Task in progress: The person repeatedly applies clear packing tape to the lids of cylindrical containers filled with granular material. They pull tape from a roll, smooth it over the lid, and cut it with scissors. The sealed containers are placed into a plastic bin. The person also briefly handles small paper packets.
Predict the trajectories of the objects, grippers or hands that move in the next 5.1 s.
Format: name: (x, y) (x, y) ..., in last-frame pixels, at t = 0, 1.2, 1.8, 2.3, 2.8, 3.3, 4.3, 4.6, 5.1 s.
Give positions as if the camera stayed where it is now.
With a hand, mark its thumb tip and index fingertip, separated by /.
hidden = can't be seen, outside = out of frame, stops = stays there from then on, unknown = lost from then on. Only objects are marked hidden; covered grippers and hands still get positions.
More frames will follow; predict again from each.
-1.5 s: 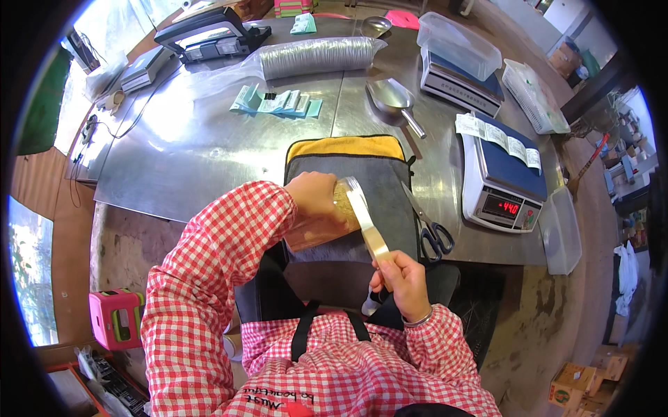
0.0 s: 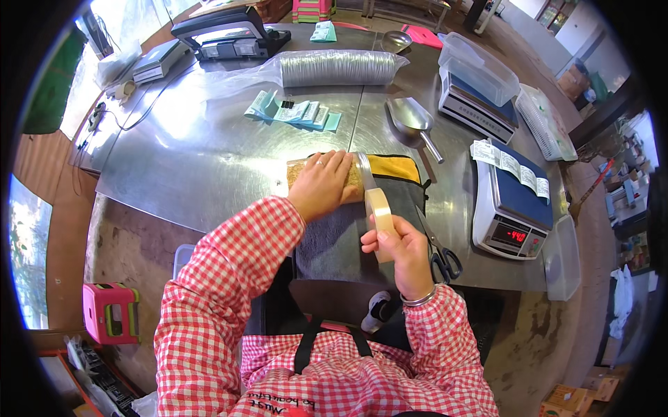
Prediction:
clear jar of yellow granules with silver lid: (327, 178) (333, 222) (330, 216) (324, 206) (326, 201) (322, 184) (326, 218) (324, 214) (322, 211)
roll of clear packing tape: (381, 224) (391, 240) (373, 268) (376, 252) (370, 262) (370, 235) (370, 280) stops
left hand: (350, 207)/(350, 157) (346, 239)/(339, 198) (345, 230)/(340, 194) (346, 231)/(345, 176) (343, 222)/(338, 173) (343, 201)/(350, 155) (342, 236)/(346, 185) (341, 226)/(352, 179) (345, 234)/(365, 231)
right hand: (382, 229)/(371, 221) (406, 224)/(383, 231) (374, 262)/(364, 263) (382, 246)/(366, 240) (372, 253)/(360, 255) (372, 236)/(361, 231) (369, 283)/(363, 278) (372, 272)/(362, 273) (369, 272)/(360, 272)

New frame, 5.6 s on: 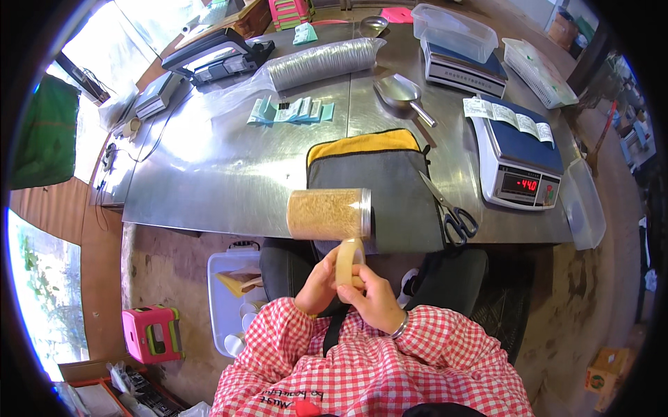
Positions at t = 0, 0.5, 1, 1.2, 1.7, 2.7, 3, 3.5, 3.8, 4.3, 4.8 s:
clear jar of yellow granules with silver lid: (329, 214) (329, 214) (329, 214) (329, 214) (329, 214) (329, 214) (329, 214) (328, 216) (329, 215) (332, 217) (273, 218)
roll of clear packing tape: (349, 268) (350, 287) (349, 286) (350, 288) (351, 287) (352, 291) (365, 292) (415, 240) (417, 193) stops
dark-handled scissors: (450, 212) (448, 208) (449, 216) (452, 269) (402, 254) (452, 213) stops
left hand: (327, 259)/(351, 248) (348, 274)/(360, 252) (352, 279)/(352, 250) (353, 283)/(352, 253) (355, 283)/(354, 252) (365, 313)/(342, 247) (372, 313)/(353, 247) (350, 201)/(351, 189) (365, 230)/(367, 196) (379, 232)/(397, 200) (303, 235)/(301, 175)
right hand: (340, 286)/(343, 273) (460, 237)/(462, 216) (458, 242)/(455, 205) (444, 293)/(430, 255) (406, 276)/(394, 259) (425, 249)/(429, 232) (358, 335)/(361, 316) (402, 275)/(415, 264) (403, 222)/(413, 213) (398, 213)/(408, 208) (401, 210)/(412, 206)

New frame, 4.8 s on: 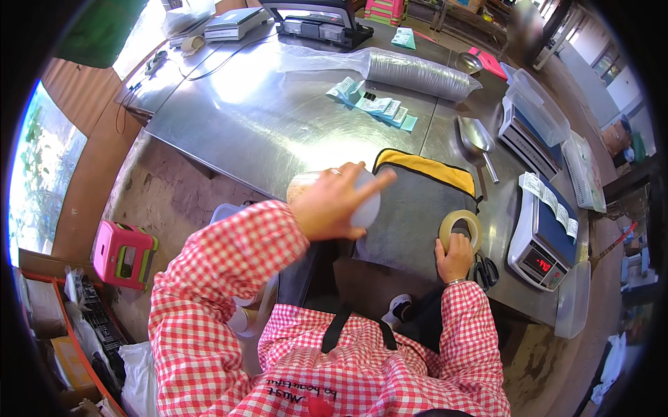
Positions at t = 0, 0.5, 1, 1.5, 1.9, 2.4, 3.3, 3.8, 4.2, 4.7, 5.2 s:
clear jar of yellow granules with silver lid: (332, 200) (295, 184) (208, 239) (236, 277) hidden hidden hidden hidden hidden hidden hidden
clipped bundle of white and teal paper labels: (372, 104) (372, 104) (372, 104) (372, 104) (372, 104) (372, 104) (379, 119) (375, 121) (371, 134) (379, 219) (394, 261)
left hand: (359, 230)/(389, 175) (305, 198)/(315, 144) (208, 240)/(186, 219) (240, 282)/(218, 269) (257, 190)/(255, 197) (356, 116)/(350, 97) (391, 140)/(385, 114) (368, 111)/(360, 117) (347, 123)/(357, 125) (357, 208)/(374, 206) (369, 234)/(387, 233)
right hand: (437, 241)/(449, 242) (444, 239)/(455, 240) (448, 238)/(460, 239) (448, 242)/(460, 242) (443, 246)/(455, 248) (438, 248)/(449, 250) (434, 246)/(446, 247) (431, 246)/(443, 246) (430, 242)/(442, 242) (441, 249)/(441, 250) (407, 286)/(409, 283)

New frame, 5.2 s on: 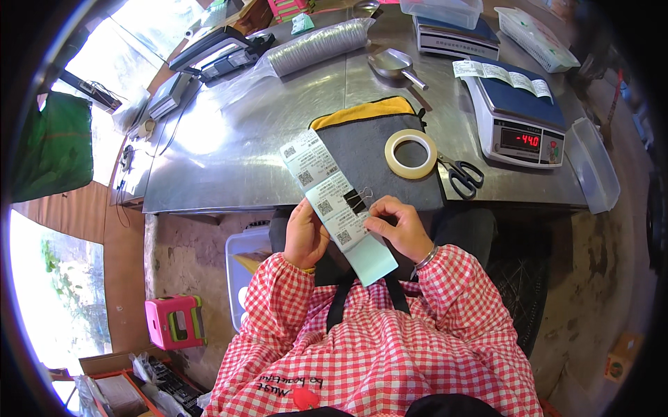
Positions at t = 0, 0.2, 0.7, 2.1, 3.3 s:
clipped bundle of white and teal paper labels: (338, 205) (339, 203) (333, 190) (375, 206) (343, 241)
left hand: (310, 194)/(329, 187) (300, 193)/(326, 184) (328, 205)/(308, 176) (382, 270)/(395, 261) (337, 244)/(333, 193)
right hand: (366, 224)/(371, 220) (369, 220)/(373, 215) (377, 217)/(382, 213) (384, 242)/(383, 221) (385, 238)/(382, 231)

